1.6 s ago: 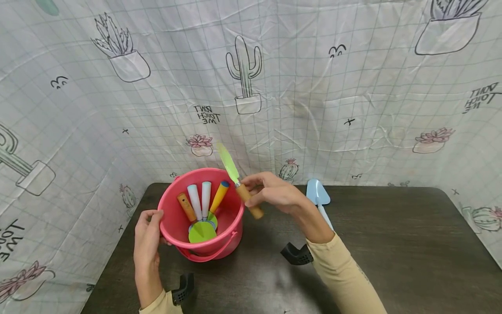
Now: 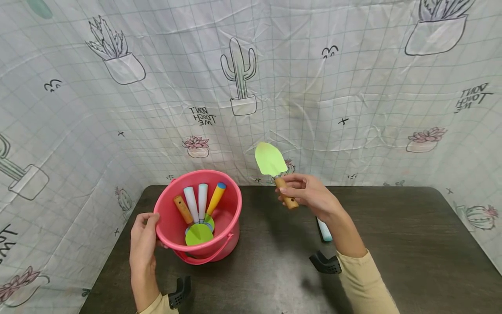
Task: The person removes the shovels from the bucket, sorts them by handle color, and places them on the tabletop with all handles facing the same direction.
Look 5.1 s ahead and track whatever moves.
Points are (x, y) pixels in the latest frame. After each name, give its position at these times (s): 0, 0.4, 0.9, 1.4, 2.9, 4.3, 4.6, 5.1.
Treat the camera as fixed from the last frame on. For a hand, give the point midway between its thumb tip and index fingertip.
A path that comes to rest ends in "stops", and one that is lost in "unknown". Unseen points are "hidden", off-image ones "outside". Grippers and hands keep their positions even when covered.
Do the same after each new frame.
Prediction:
green shovel with wooden handle: (276, 175) (290, 176) (306, 182) (318, 181) (333, 185) (346, 188) (348, 189) (351, 190)
right hand: (288, 186) (301, 184) (318, 187) (330, 188) (340, 192) (352, 196) (355, 196) (358, 197)

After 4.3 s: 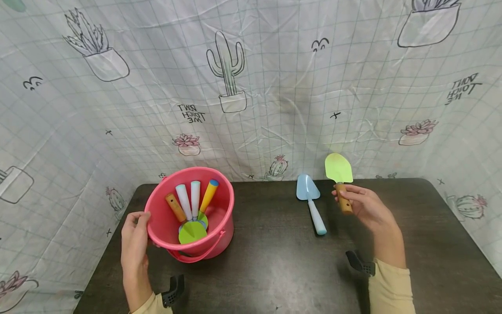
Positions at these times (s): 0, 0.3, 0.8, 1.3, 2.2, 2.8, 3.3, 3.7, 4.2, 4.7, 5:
green shovel with wooden handle: (340, 182) (341, 183) (345, 185) (346, 186) (346, 193) (346, 195) (346, 197) (346, 199) (345, 199) (348, 207) (357, 235)
right hand: (345, 190) (348, 191) (351, 191) (353, 193) (351, 199) (354, 202) (358, 204) (357, 206) (356, 206) (358, 213) (370, 244)

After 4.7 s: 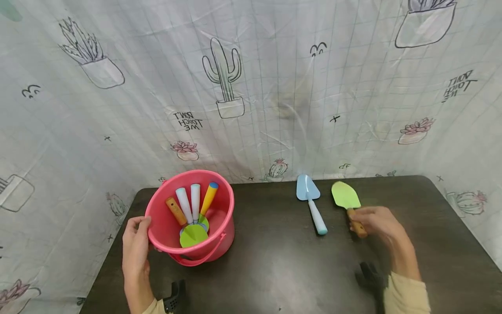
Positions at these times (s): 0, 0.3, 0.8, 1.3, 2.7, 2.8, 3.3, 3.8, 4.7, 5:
green shovel with wooden handle: (349, 208) (359, 237) (354, 267) (349, 276) (345, 275) stops
right hand: (359, 213) (372, 244) (367, 277) (360, 284) (338, 236) (334, 231) (318, 214) (301, 202) (258, 194) (244, 193)

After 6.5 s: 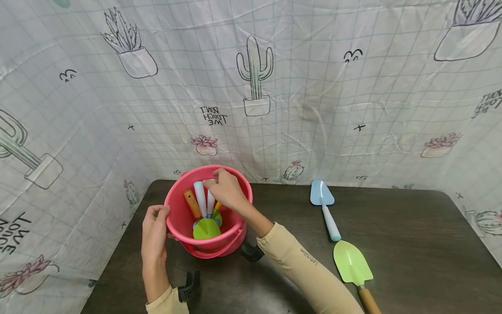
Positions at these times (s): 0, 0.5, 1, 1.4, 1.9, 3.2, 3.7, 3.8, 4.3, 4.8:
light blue shovel with white handle: (209, 208) (209, 208) (212, 208) (209, 209) (209, 212) (221, 225) (222, 221) (222, 220) (223, 208) (224, 198)
right hand: (218, 178) (216, 180) (217, 187) (216, 182) (216, 196) (229, 217) (228, 214) (228, 214) (234, 203) (234, 196)

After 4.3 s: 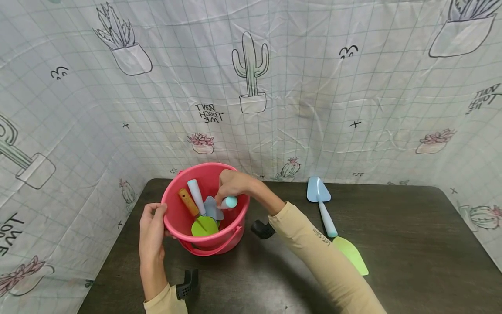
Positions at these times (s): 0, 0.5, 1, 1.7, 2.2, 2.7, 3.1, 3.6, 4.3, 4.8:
light blue shovel with white handle: (220, 206) (221, 196) (221, 187) (214, 182) (218, 171) (228, 164) (242, 160) (263, 155) (292, 156) (312, 160)
right hand: (231, 201) (231, 194) (231, 185) (230, 181) (234, 175) (243, 169) (256, 166) (274, 162) (304, 165) (325, 168)

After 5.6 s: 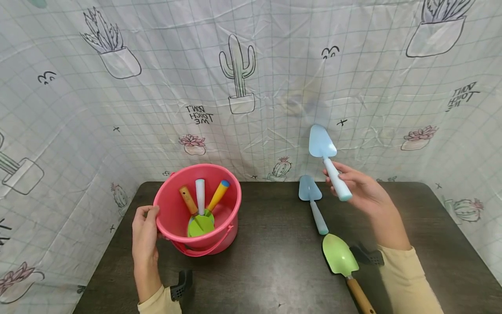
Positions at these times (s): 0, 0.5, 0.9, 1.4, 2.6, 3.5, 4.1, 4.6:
light blue shovel with white handle: (329, 162) (336, 169) (341, 173) (343, 183) (343, 198) (343, 201) stops
right hand: (341, 170) (348, 175) (352, 180) (354, 189) (350, 201) (355, 207) stops

